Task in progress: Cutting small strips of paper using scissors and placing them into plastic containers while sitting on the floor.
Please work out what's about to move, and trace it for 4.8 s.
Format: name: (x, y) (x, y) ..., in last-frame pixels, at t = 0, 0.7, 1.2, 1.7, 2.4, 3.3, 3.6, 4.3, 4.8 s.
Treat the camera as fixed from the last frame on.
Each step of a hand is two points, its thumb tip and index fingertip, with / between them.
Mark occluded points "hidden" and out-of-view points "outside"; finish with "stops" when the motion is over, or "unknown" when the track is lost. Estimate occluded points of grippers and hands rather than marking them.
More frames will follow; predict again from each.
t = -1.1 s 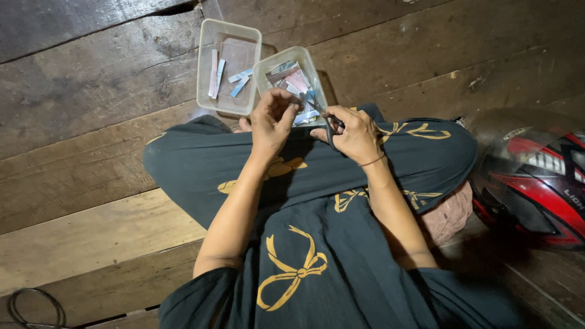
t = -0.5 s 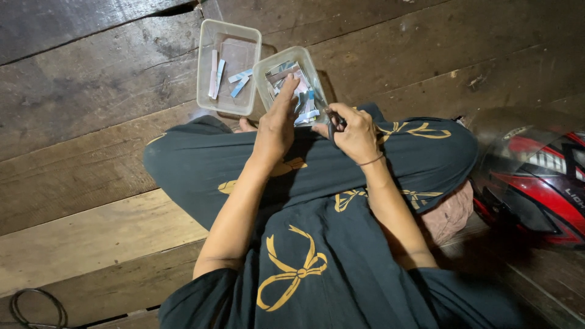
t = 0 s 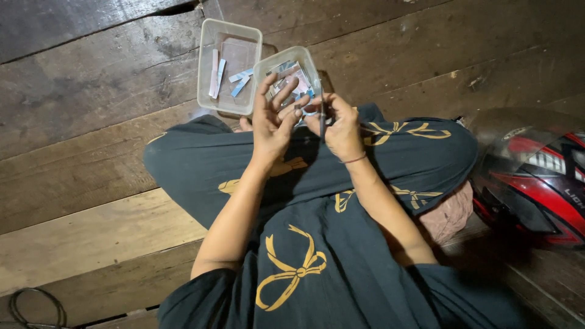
black-handled scissors: (323, 115) (311, 121) (308, 123) (307, 124) (315, 119) (309, 126) (308, 126) (310, 127) (312, 125)
small pink and silver paper strip: (309, 113) (298, 115) (296, 116) (295, 115) (287, 119) (287, 120) (285, 120) (276, 117) (283, 121)
left hand: (298, 110)/(273, 73) (297, 114)/(295, 105) (296, 118)/(296, 112) (297, 118)/(297, 114) (294, 118)/(289, 102) (290, 126)/(283, 114) (289, 125)/(280, 114) (284, 117)/(273, 110) (278, 115)/(277, 99)
right hand: (305, 116)/(313, 102) (298, 136)/(310, 118) (296, 138)/(308, 119) (296, 137)/(307, 121) (301, 139)/(312, 124) (299, 145)/(309, 126) (298, 146)/(308, 129) (295, 144)/(301, 133) (296, 144)/(304, 129)

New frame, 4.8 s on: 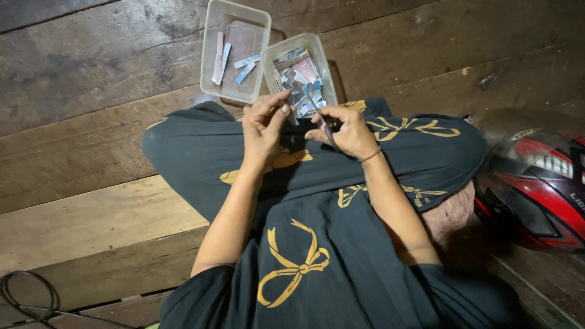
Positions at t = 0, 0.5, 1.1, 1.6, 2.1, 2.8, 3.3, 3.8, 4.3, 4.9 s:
black-handled scissors: (321, 117) (314, 120) (315, 118) (320, 116) (317, 122) (317, 124) (317, 125) (323, 118) (335, 113) (337, 106)
small pink and silver paper strip: (292, 112) (300, 113) (299, 114) (301, 114) (302, 117) (301, 120) (299, 121) (267, 95) (239, 73) (239, 73)
left hand: (287, 105)/(287, 89) (299, 119)/(286, 93) (300, 119)/(287, 95) (303, 119)/(290, 104) (300, 120)/(291, 101) (303, 124)/(289, 108) (302, 126)/(287, 112) (263, 92)/(255, 84) (295, 58)/(296, 57) (293, 77)/(295, 72)
right hand: (304, 137)/(312, 121) (303, 137)/(317, 118) (304, 136)/(316, 118) (300, 133)/(315, 116) (304, 143)/(317, 120) (305, 141)/(319, 120) (304, 141)/(317, 122) (310, 131)/(322, 115) (322, 127)/(334, 108) (321, 122)/(336, 101)

